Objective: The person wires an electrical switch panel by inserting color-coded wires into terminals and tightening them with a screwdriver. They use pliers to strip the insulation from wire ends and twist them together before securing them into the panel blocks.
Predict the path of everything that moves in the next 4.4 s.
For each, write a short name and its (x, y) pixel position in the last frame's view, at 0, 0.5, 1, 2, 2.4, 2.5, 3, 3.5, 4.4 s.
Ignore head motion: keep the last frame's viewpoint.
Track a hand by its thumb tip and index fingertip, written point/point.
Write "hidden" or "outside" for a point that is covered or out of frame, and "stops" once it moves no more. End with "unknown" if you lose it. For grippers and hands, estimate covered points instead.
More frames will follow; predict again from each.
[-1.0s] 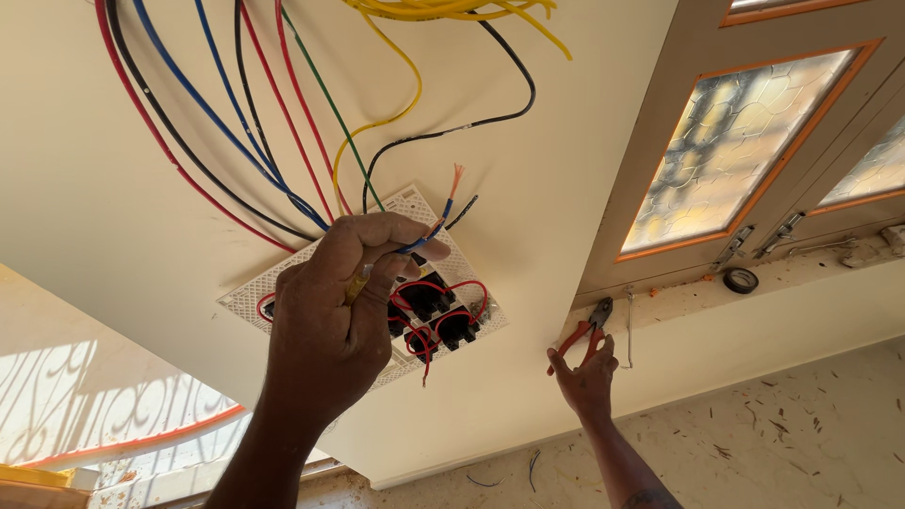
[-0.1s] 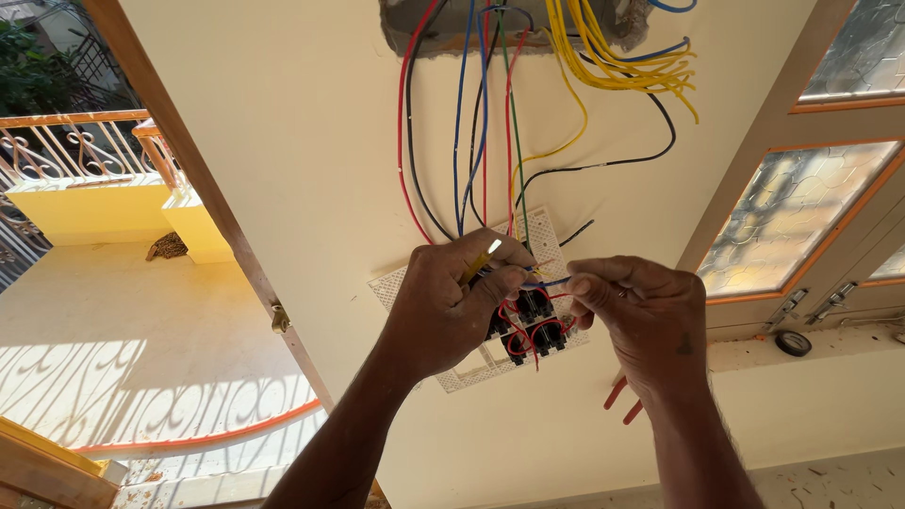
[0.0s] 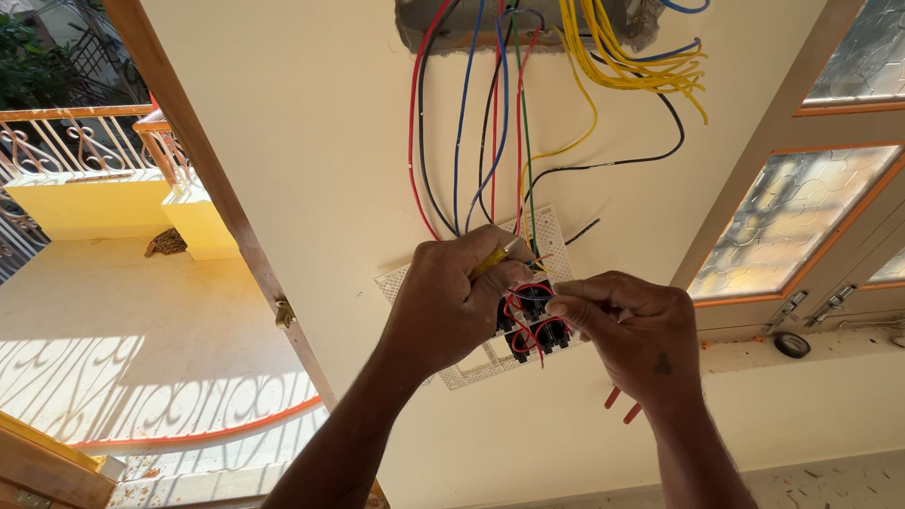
yellow screwdriver: (489, 260) (528, 281) (532, 300) (525, 322) (512, 309) (515, 313) (517, 301) (508, 296) (594, 381)
pair of blue wires: (468, 198) (484, 200) (487, 195) (488, 191) (481, 188) (484, 189) (485, 189) (462, 185) (455, 184)
left hand: (523, 267)/(525, 262) (544, 295)/(548, 289) (526, 309)/(541, 297) (534, 307)/(545, 289) (514, 294)/(533, 282) (524, 299)/(538, 288) (506, 290)/(545, 280) (531, 270)/(547, 258) (443, 359)/(395, 347)
right hand: (557, 301)/(556, 291) (568, 297)/(572, 275) (568, 306)/(576, 298) (568, 296)/(565, 306) (543, 303)/(553, 289) (545, 312)/(556, 296) (559, 297)/(563, 284) (571, 320)/(572, 302) (623, 389)/(610, 373)

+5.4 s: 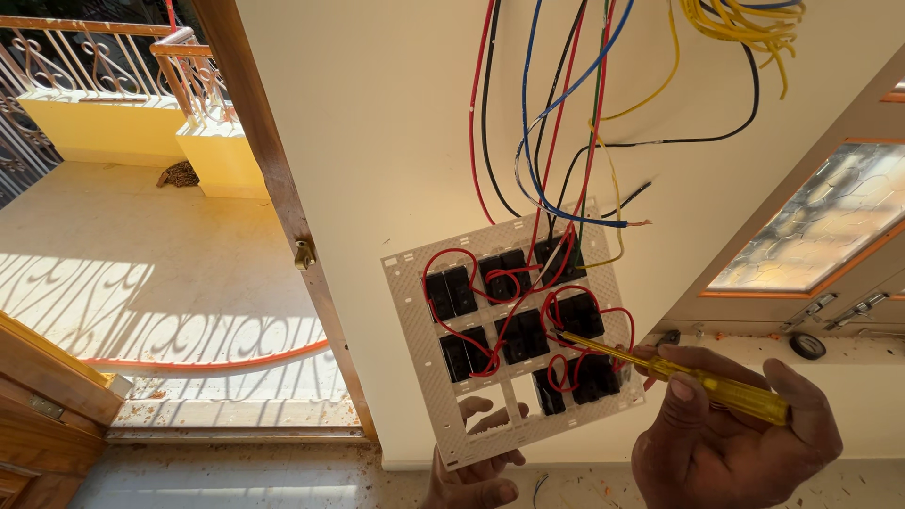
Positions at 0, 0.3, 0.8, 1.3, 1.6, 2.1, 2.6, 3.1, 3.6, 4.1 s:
yellow screwdriver: (674, 373) (654, 371) (613, 355) (578, 305) (573, 291) (550, 305) (557, 315) (535, 277) (531, 291) (527, 305)
white switch panel: (513, 332) (506, 331) (492, 328) (492, 325) (497, 327) (490, 323) (495, 326) (500, 324) (514, 330) (504, 324)
left hand: (515, 473)/(489, 394) (496, 477)/(496, 401) (472, 447)/(461, 378) (486, 402)/(478, 366) (492, 400)/(492, 369) (487, 400)/(501, 387) (491, 402)/(500, 389) (488, 393)/(499, 382) (491, 397)/(502, 389) (487, 390)/(499, 382)
right hand: (682, 372)/(765, 368) (658, 369)/(745, 356) (606, 356)/(646, 332) (571, 315)/(591, 281) (571, 297)/(592, 266) (550, 318)/(558, 279) (536, 332)/(568, 296) (515, 307)/(545, 272) (483, 239)/(517, 296) (516, 316)/(547, 302)

